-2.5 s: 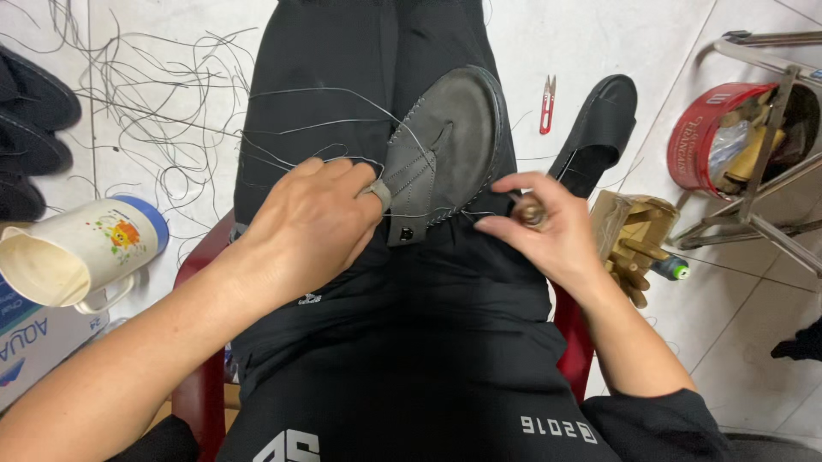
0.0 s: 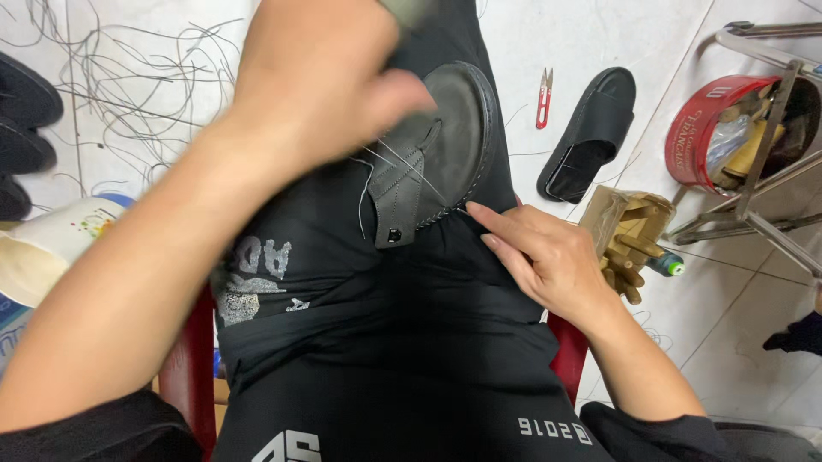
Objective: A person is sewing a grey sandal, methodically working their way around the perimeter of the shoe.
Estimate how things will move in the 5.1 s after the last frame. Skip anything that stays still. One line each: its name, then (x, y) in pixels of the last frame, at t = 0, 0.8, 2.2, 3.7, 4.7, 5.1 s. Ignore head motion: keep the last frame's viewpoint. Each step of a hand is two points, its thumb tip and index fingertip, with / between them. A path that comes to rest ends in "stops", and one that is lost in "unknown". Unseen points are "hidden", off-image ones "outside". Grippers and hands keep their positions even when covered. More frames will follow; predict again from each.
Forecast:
grey thong sandal: (437, 157) (460, 137) (443, 146) (434, 145) (434, 145) (429, 164)
wooden-handled sewing awl: (511, 236) (481, 218) (531, 229) (517, 215) (510, 221) (503, 215)
grey sewing thread: hidden (300, 76) (284, 41) (316, 156) (368, 166) (390, 171)
right hand: (492, 233)/(474, 208) (470, 221)/(469, 206) (488, 251)/(486, 208) (475, 225)/(470, 219) (501, 228)/(485, 196) (492, 225)/(475, 196)

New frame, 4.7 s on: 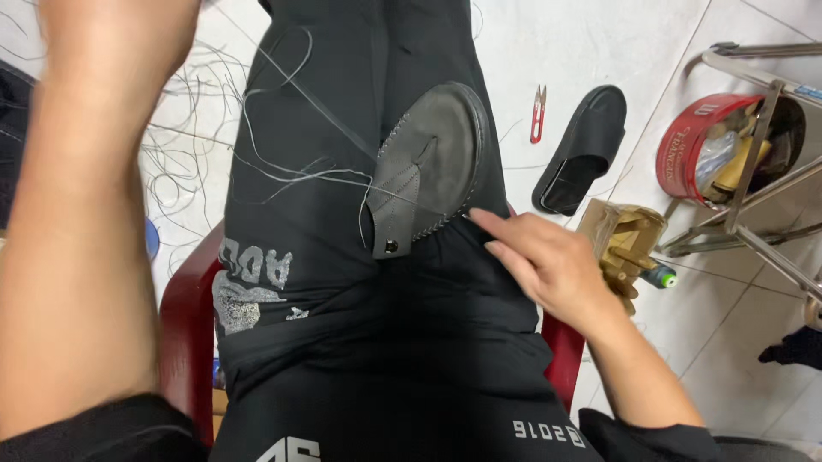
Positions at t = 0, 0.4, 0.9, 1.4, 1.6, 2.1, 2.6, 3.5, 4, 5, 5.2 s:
grey thong sandal: (430, 167) (426, 181) (448, 142) (434, 142) (441, 143) (432, 164) (438, 137) (448, 126) (448, 126) (449, 148) (444, 134)
wooden-handled sewing awl: (503, 236) (496, 230) (486, 222) (486, 231) (507, 229) (547, 242) (583, 244) (524, 221) (561, 206) (484, 203) (489, 220)
grey sewing thread: (367, 183) (388, 187) (324, 118) (324, 165) (330, 169) (420, 233) (488, 210) (466, 217) (388, 119) (334, 87) (333, 102)
right hand: (495, 243)/(479, 211) (486, 240)/(470, 211) (476, 232)/(479, 208) (473, 235)/(487, 191) (497, 237)/(489, 198) (508, 261)/(501, 218) (559, 216)/(563, 224) (477, 225)/(478, 229) (506, 214)/(509, 211) (481, 222)/(477, 205) (483, 225)/(477, 209)

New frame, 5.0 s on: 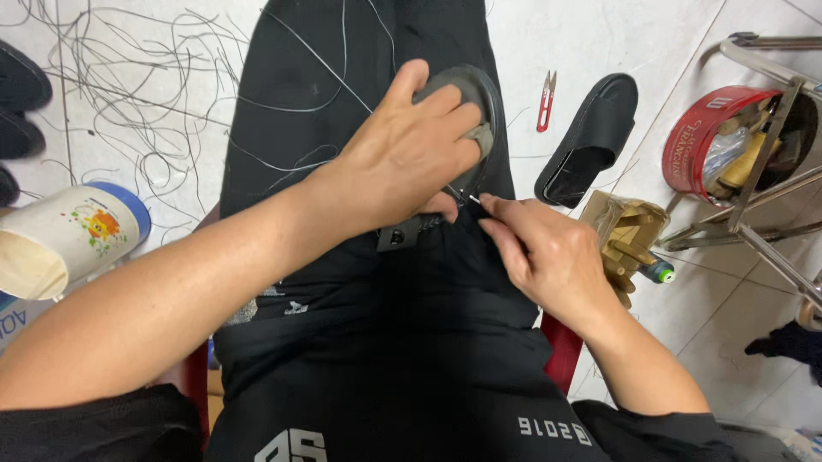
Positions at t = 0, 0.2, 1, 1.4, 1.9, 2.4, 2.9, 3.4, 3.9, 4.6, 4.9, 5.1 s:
grey thong sandal: (456, 148) (453, 136) (455, 134) (452, 138) (456, 132) (457, 123) (435, 161) (435, 161) (435, 161) (453, 128) (438, 123) (443, 133)
wooden-handled sewing awl: (491, 208) (495, 225) (509, 220) (555, 251) (504, 229) (681, 205) (534, 221) (531, 207) (511, 224) (499, 210) (506, 217) (502, 217)
grey sewing thread: (337, 80) (335, 98) (314, 153) (489, 217) (321, 123) (503, 211) (301, 173) (388, 81) (361, 83) (326, 86) (328, 94) (341, 102)
left hand: (452, 218)/(452, 158) (446, 207)/(420, 214) (454, 205)/(452, 183) (423, 175)/(420, 183) (450, 194)/(420, 219) (457, 183)/(446, 202) (447, 237)/(423, 251) outside/(379, 2) unknown
right hand: (487, 227)/(483, 209) (489, 230)/(483, 213) (509, 231)/(501, 198) (553, 249)/(527, 213) (457, 221)/(455, 207) (644, 185)/(651, 178) (482, 232)/(483, 229) (488, 213)/(485, 216) (508, 241)/(494, 206) (490, 219)/(490, 205) (495, 226)/(505, 191) (496, 226)/(499, 188)

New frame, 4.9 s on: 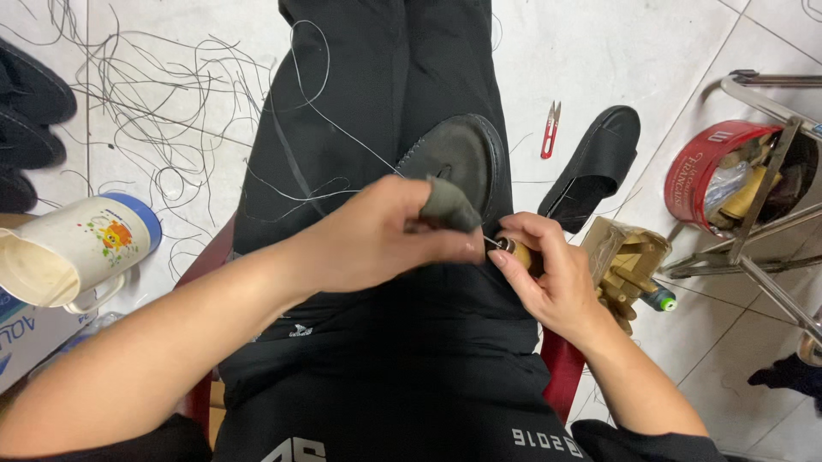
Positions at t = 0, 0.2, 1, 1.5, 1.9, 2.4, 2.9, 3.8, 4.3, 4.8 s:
grey thong sandal: (450, 164) (453, 166) (462, 164) (456, 159) (440, 189) (440, 189) (440, 189) (449, 163) (460, 163) (461, 160)
wooden-handled sewing awl: (511, 248) (507, 248) (545, 260) (710, 257) (537, 242) (558, 224) (517, 247) (520, 244) (532, 245) (518, 239)
grey sewing thread: (347, 133) (356, 134) (357, 129) (525, 214) (320, 199) (366, 151) (382, 152) (347, 145) (357, 150) (355, 152)
left hand: (474, 253)/(478, 254) (472, 244)/(455, 234) (441, 209)/(427, 241) (475, 230)/(453, 221) (432, 258)/(413, 282) (432, 53)/(402, 46) (279, 27)/(265, 32) (470, 254)/(481, 246) (467, 219)/(449, 216) (467, 221)/(452, 216)
right hand: (499, 256)/(510, 222) (501, 256)/(505, 220) (499, 256)/(490, 239) (750, 194)/(746, 199) (500, 274)/(492, 245) (513, 237)/(509, 233) (519, 258)/(499, 228) (506, 254)/(514, 212) (523, 247)/(513, 219) (511, 246)/(499, 227)

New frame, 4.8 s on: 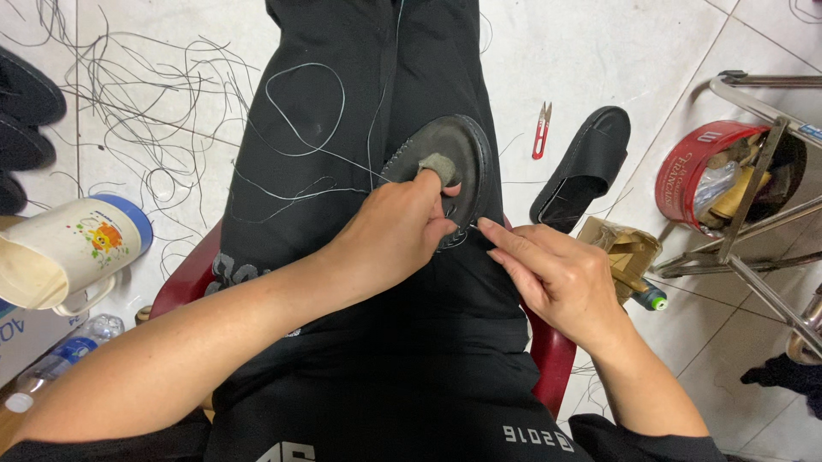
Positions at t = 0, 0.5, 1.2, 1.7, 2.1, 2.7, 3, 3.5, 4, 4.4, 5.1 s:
grey thong sandal: (444, 164) (433, 165) (441, 189) (439, 167) (462, 196) (462, 196) (462, 196) (465, 199) (460, 169) (454, 167) (454, 179)
wooden-handled sewing awl: (501, 243) (492, 243) (540, 258) (667, 255) (522, 247) (572, 217) (514, 245) (508, 240) (502, 230) (510, 238) (539, 246)
grey sewing thread: (340, 157) (340, 158) (310, 154) (528, 210) (337, 201) (440, 186) (375, 144) (354, 81) (346, 118) (345, 149) (352, 119)
left hand: (452, 224)/(437, 220) (458, 245)/(439, 230) (396, 191)/(393, 230) (465, 225)/(420, 228) (438, 254)/(423, 275) (447, 101)/(391, 74) outside (461, 245)/(428, 198) (452, 257)/(426, 252) (462, 230)/(449, 213) (430, 222)/(412, 230)
right hand: (493, 249)/(482, 231) (487, 250)/(483, 220) (498, 276)/(493, 245) (704, 193)/(720, 229) (488, 283)/(483, 237) (519, 238)/(519, 237) (514, 264)/(500, 224) (508, 257)/(494, 222) (493, 247)/(491, 216) (523, 245)/(503, 212) (488, 240)/(477, 217)

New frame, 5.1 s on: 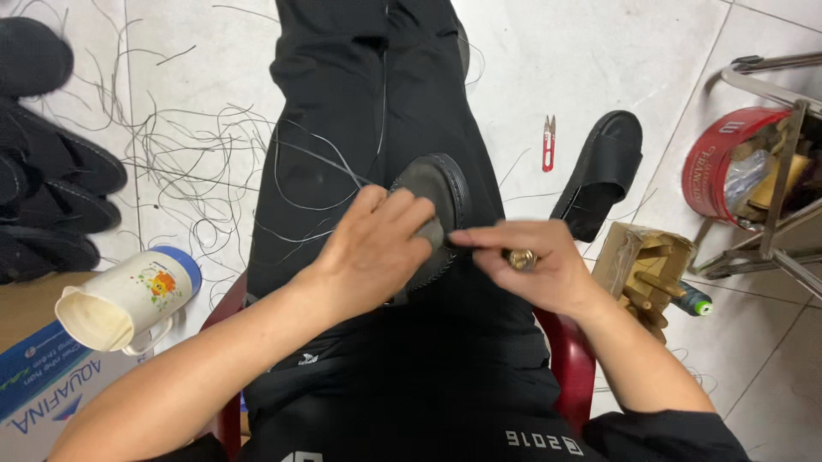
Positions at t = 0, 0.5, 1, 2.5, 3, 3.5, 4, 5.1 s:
grey thong sandal: (430, 205) (424, 199) (421, 225) (421, 225) (419, 222) (417, 204) (421, 200) (415, 240)
wooden-handled sewing awl: (520, 259) (729, 198) (523, 238) (491, 246) (478, 230) (496, 253) (553, 277) (512, 234)
grey sewing thread: (334, 164) (531, 225) (467, 246) (354, 177) (323, 131) (311, 184) (318, 189) (458, 246)
left hand: (419, 246)/(401, 256) (421, 246)/(397, 263) (430, 170)/(452, 178) (279, 96)/(261, 86) (455, 251)/(417, 213) (445, 235)/(428, 241) (405, 227)/(406, 241) (441, 181)/(415, 218)
right hand: (473, 258)/(457, 238) (685, 176)/(701, 194) (486, 260)/(481, 257) (499, 259)/(474, 229) (484, 246)/(474, 229) (481, 261)/(477, 229) (537, 251)/(511, 249) (474, 271)/(469, 248)

